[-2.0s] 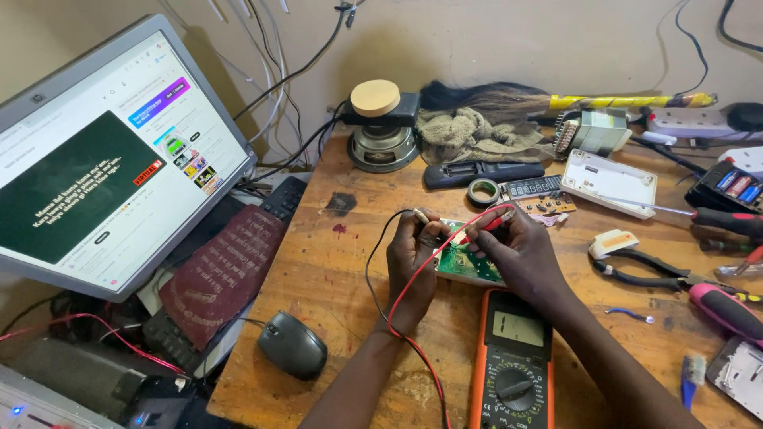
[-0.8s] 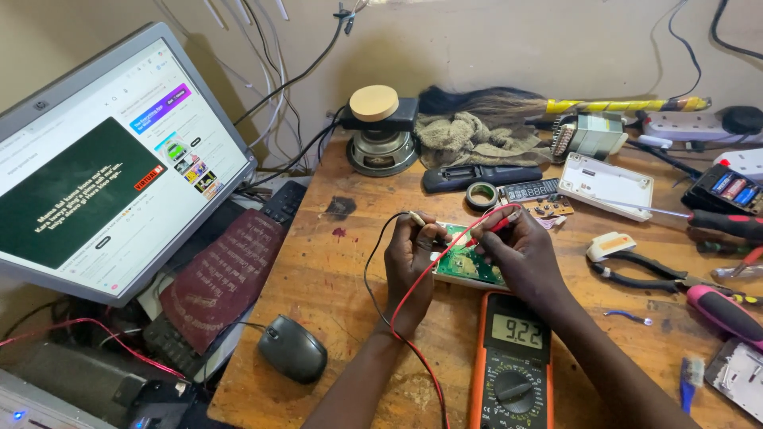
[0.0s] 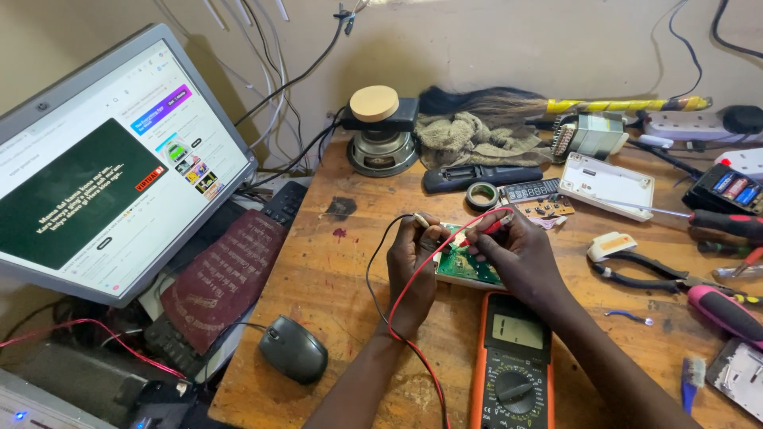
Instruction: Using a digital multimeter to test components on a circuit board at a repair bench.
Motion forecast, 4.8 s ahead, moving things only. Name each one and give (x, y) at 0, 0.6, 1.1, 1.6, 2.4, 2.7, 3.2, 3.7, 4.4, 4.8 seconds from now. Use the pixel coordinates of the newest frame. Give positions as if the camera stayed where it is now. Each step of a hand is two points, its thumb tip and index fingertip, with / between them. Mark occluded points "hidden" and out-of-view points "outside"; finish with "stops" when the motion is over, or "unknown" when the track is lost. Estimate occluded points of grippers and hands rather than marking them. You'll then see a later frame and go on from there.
red multimeter probe: (490, 229) (489, 228) (488, 229) (487, 228) (503, 231) (499, 232) (499, 231) (499, 231) (534, 216) (509, 217)
left hand: (430, 225)/(436, 225) (432, 224)/(436, 224) (431, 224)/(437, 225) (434, 224)/(438, 225) (445, 229)/(448, 231) (443, 229)/(454, 238) (444, 229)/(452, 238) (447, 229)/(455, 239) (432, 225)/(436, 227) (421, 222)/(426, 219)
right hand: (476, 237)/(476, 229) (478, 238)/(474, 229) (478, 238)/(476, 228) (476, 236)/(474, 228) (490, 235)/(495, 229) (488, 240)/(487, 232) (489, 240)/(486, 233) (489, 238)/(488, 232) (523, 212)/(528, 207) (484, 291)/(479, 224)

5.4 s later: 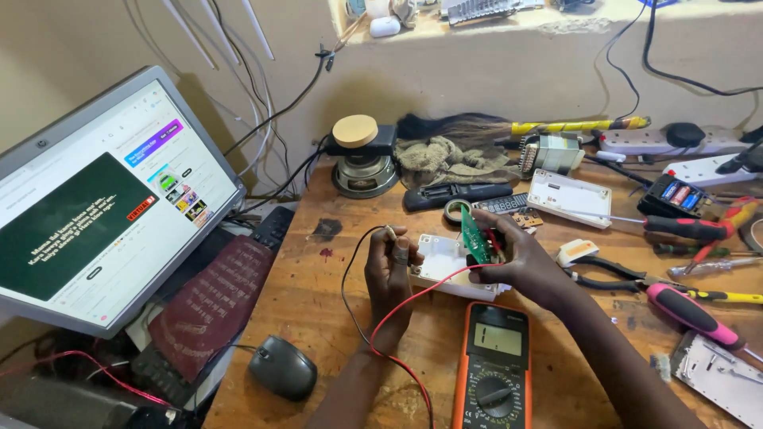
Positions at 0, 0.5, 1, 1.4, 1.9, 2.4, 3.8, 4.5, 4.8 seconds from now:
red multimeter probe: (494, 243) (495, 237) (497, 231) (499, 226) (482, 238) (484, 241) (482, 245) (490, 241) (489, 242)
black multimeter probe: (397, 241) (407, 243) (401, 239) (405, 247) (434, 258) (439, 261) (438, 262) (436, 260) (441, 264)
green circuit board: (475, 236) (514, 223) (455, 254) (460, 265) stops
left hand: (400, 238)/(406, 233) (408, 242)/(416, 236) (405, 238)/(408, 234) (415, 244)/(408, 246) (442, 255)/(431, 251) (443, 254)/(437, 252) (439, 255)/(433, 252) (442, 256)/(437, 254) (449, 258)/(440, 259)
right hand: (470, 285)/(478, 213) (504, 263)/(490, 209) (459, 292)/(456, 229) (491, 250)/(494, 211) (477, 239)/(475, 227) (470, 255)/(471, 243) (468, 265)/(463, 251) (477, 255)/(476, 242) (483, 255)/(477, 245)

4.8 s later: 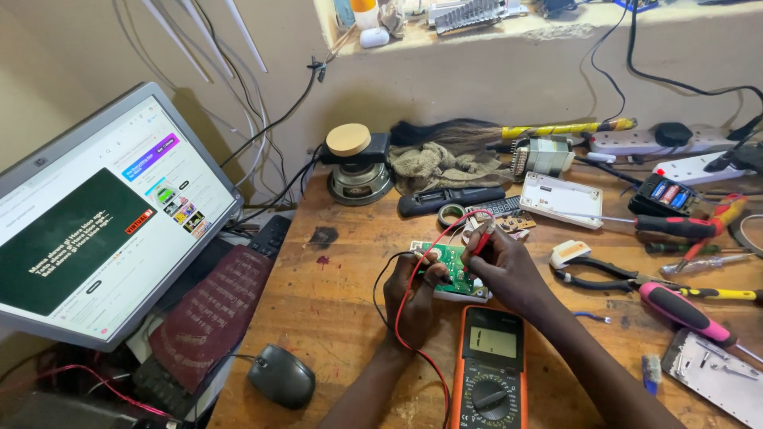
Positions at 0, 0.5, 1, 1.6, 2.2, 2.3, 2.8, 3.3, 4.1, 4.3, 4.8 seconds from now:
red multimeter probe: (479, 245) (480, 244) (481, 245) (481, 245) (480, 245) (479, 246) (486, 242) (515, 223) (513, 268) stops
black multimeter probe: (432, 268) (434, 268) (428, 263) (428, 262) (428, 263) (428, 263) (413, 258) (405, 251) stops
left hand: (439, 262)/(430, 263) (441, 262)/(432, 264) (430, 258)/(425, 257) (432, 257)/(428, 255) (434, 257)/(429, 257) (433, 257)/(430, 257) (421, 250)/(418, 247) (419, 247)/(407, 242) (414, 245)/(417, 241) (413, 246)/(418, 242) (405, 246)/(415, 247)
right hand: (473, 258)/(467, 249) (473, 260)/(467, 249) (472, 260)/(468, 249) (474, 259)/(468, 249) (472, 261)/(467, 251) (472, 262)/(467, 252) (475, 257)/(472, 246) (494, 228)/(501, 216) (492, 263)/(503, 262) (490, 269)/(503, 265) (490, 271)/(501, 268)

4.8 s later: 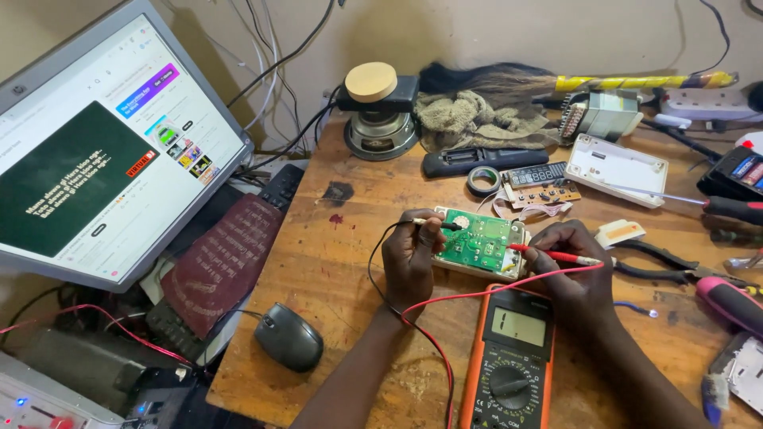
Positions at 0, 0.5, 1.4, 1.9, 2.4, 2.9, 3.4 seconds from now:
black multimeter probe: (438, 224) (442, 229) (441, 240) (460, 246) (441, 239) (457, 247) (457, 246)
left hand: (433, 218)/(443, 219) (438, 221)/(444, 227) (437, 222)/(447, 233) (461, 238)/(466, 245) (440, 226)/(446, 238) (457, 234)/(463, 245) (456, 237)/(461, 249)
right hand: (529, 254)/(542, 250) (528, 254)/(538, 251) (527, 265)/(537, 260) (530, 265)/(538, 260) (526, 267)/(532, 260) (528, 269)/(531, 263) (532, 273)/(532, 266)

